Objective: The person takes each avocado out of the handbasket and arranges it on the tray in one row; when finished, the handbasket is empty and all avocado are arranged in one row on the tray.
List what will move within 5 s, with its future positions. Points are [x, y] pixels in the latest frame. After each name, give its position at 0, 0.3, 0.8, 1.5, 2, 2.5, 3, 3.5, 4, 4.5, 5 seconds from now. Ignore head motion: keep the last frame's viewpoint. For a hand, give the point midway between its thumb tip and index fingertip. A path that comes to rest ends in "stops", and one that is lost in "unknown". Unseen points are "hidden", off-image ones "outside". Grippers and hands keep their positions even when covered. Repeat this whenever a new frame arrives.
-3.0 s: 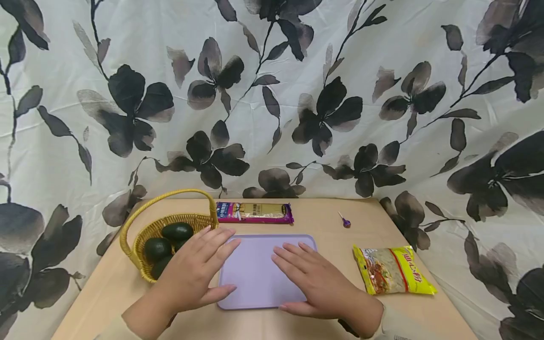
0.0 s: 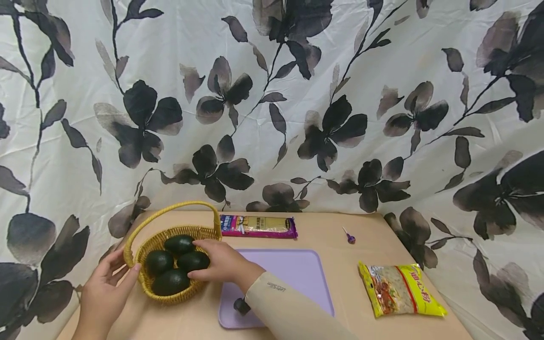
dark green avocado: [193, 262] [192, 261] [188, 262] [188, 261] [191, 252] [207, 253] [225, 259] [237, 267] [242, 272] [238, 275] [234, 289]
right hand: [186, 260] [185, 261] [179, 268] [185, 267] [185, 257] [200, 257] [220, 262] [233, 271] [237, 277] [235, 275] [219, 264]

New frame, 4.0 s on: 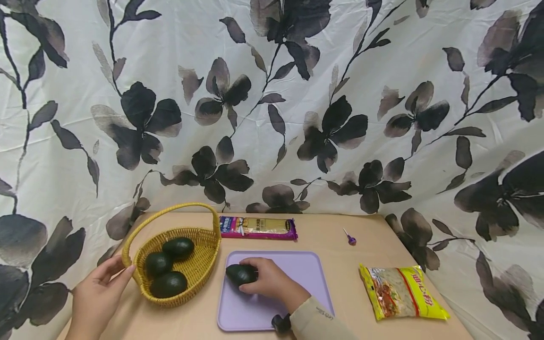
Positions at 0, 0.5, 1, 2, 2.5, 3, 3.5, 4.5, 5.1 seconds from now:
dark green avocado: [241, 275] [236, 277] [233, 287] stops
dark green avocado: [168, 284] [168, 284] [168, 284] [168, 284] [164, 283] [163, 283] [163, 282] [185, 266] [216, 258]
right hand: [236, 279] [234, 277] [218, 266] [167, 271] [157, 280] [159, 287] [161, 285] [182, 269] [214, 260]

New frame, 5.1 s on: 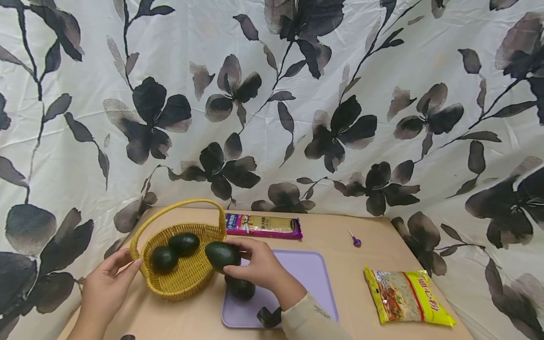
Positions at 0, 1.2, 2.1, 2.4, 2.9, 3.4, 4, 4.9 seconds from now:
dark green avocado: [223, 256] [270, 274] [269, 282] stops
right hand: [220, 257] [270, 275] [268, 280] [269, 273] [258, 257] [232, 247] [206, 238] [181, 241]

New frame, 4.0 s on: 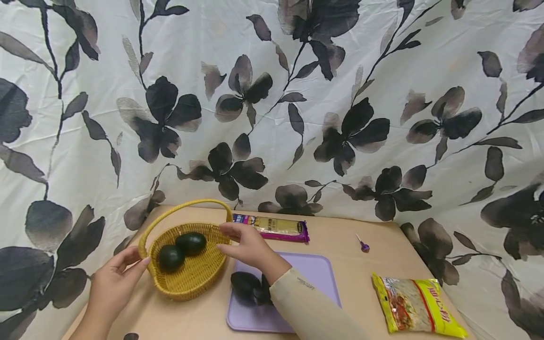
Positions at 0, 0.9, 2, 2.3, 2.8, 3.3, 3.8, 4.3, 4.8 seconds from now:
dark green avocado: [190, 243] [190, 243] [187, 243] [187, 242] [193, 239] [214, 236] [242, 241] [265, 244] [287, 245]
right hand: [214, 238] [189, 240] [186, 247] [185, 245] [189, 242] [211, 237] [238, 243] [261, 245] [282, 246]

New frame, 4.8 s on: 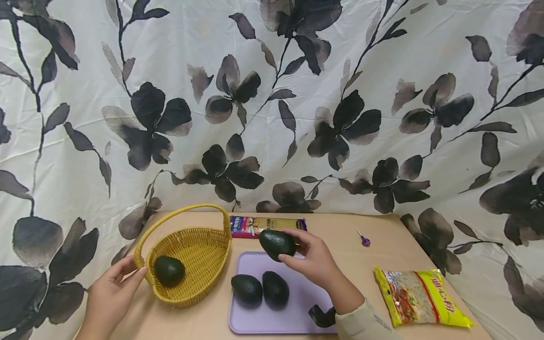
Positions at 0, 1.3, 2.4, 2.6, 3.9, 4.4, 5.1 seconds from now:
dark green avocado: [278, 245] [302, 277] stops
right hand: [278, 245] [302, 278] [290, 259] [276, 255] [175, 258] [163, 263] [163, 276]

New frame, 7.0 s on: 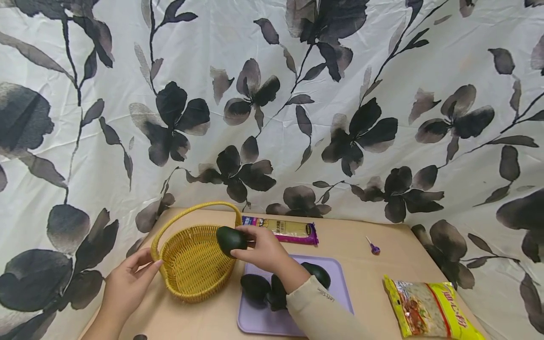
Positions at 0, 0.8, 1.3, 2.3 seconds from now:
dark green avocado: [232, 242] [306, 244] [342, 263] [341, 289]
right hand: [229, 242] [306, 245] [342, 264] [342, 289]

